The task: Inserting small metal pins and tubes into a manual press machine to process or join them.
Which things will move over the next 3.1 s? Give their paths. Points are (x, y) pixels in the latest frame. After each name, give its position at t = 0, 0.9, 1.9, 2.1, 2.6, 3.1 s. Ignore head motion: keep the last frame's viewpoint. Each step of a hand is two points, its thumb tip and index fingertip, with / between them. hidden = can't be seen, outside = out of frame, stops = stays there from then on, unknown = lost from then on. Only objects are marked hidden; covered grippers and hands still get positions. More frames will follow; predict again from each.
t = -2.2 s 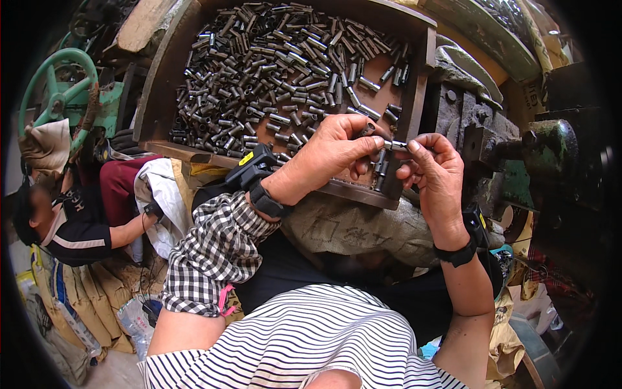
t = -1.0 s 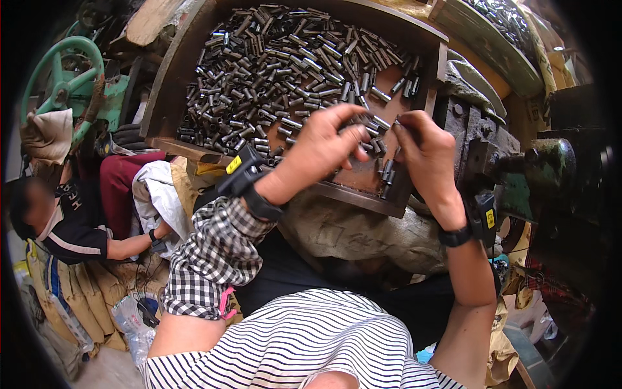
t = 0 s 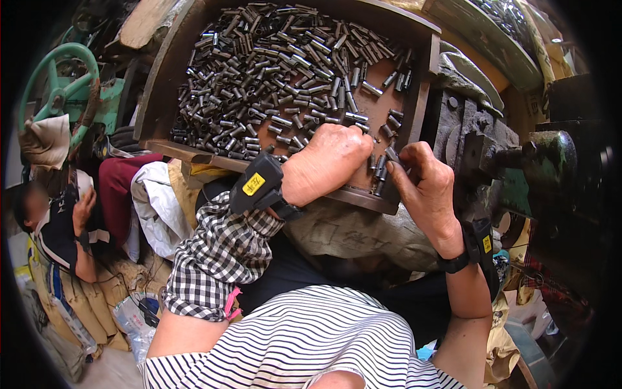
bunch of dark metal tubes: hidden (387, 147) (386, 140) (386, 132) (386, 136) (394, 143)
shiny metal tube with pin: (393, 156) (411, 150) (414, 149) (416, 148) (411, 151) (419, 152)
left hand: (356, 151)/(358, 146) (402, 160)/(400, 148) (404, 154)/(403, 145) (406, 147)/(403, 143) (405, 149)/(403, 147) (414, 158)/(409, 154)
right hand: (396, 165)/(407, 157) (425, 150)/(425, 147) (429, 150)/(429, 148) (430, 150)/(429, 148) (429, 151)/(427, 148) (433, 154)/(433, 150)

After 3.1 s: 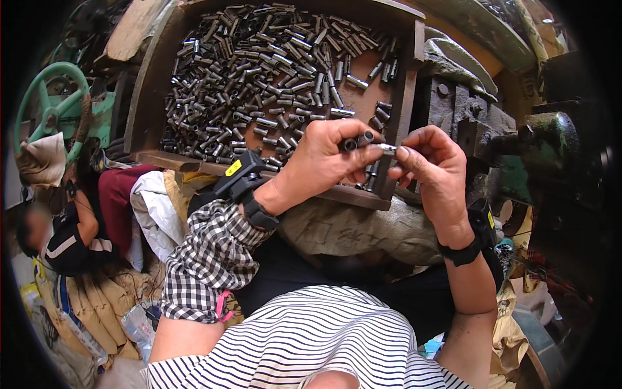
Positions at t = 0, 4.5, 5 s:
shiny metal tube with pin: (387, 149) (493, 158) (493, 157)
left hand: (380, 157)/(376, 151) (494, 160)/(488, 150) (495, 159)/(489, 152)

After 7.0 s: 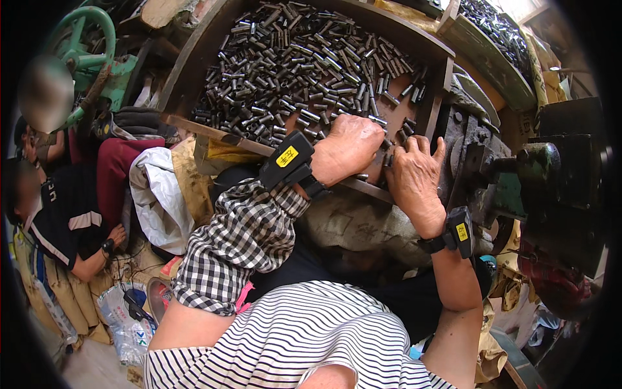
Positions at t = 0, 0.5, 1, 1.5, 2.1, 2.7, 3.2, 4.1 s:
left hand: (370, 146)/(369, 141) (372, 149)/(367, 138) (411, 142)/(418, 145) (419, 137)/(422, 138) (422, 136)/(422, 138) (421, 133)/(421, 135) (427, 143)/(426, 144) (307, 161)/(322, 153)
right hand: (399, 160)/(400, 152) (414, 164)/(420, 154) (432, 162)/(431, 145) (446, 151)/(440, 154) (445, 149)/(440, 159) (446, 148)/(440, 158) (444, 149)/(438, 158) (348, 129)/(358, 120)

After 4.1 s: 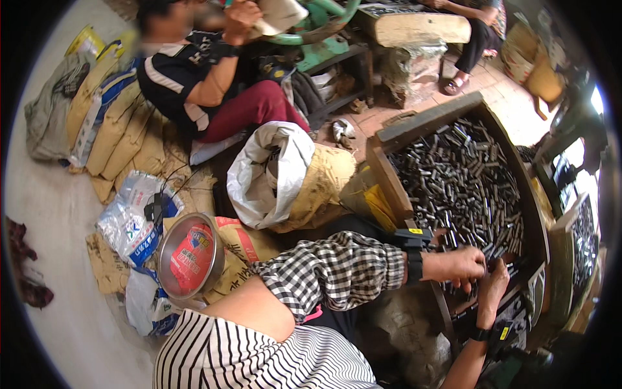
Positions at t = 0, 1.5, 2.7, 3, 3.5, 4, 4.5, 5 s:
bunch of dark metal tubes: hidden (508, 289) (509, 289) (508, 289) (507, 290) (500, 277) (492, 264) (500, 279)
left hand: (480, 274)/(483, 274) (505, 295)/(506, 296) (510, 295)/(509, 296) (508, 295)/(507, 297) (508, 296)/(505, 299) (493, 304)/(503, 300) (493, 271)/(496, 267) (479, 288)/(483, 283)
right hand: (486, 266)/(494, 265) (508, 311)/(508, 309) (509, 310)/(509, 308) (509, 310)/(508, 309) (507, 309)/(508, 308) (502, 304)/(503, 299) (509, 261)/(510, 259) (493, 311)/(501, 309)

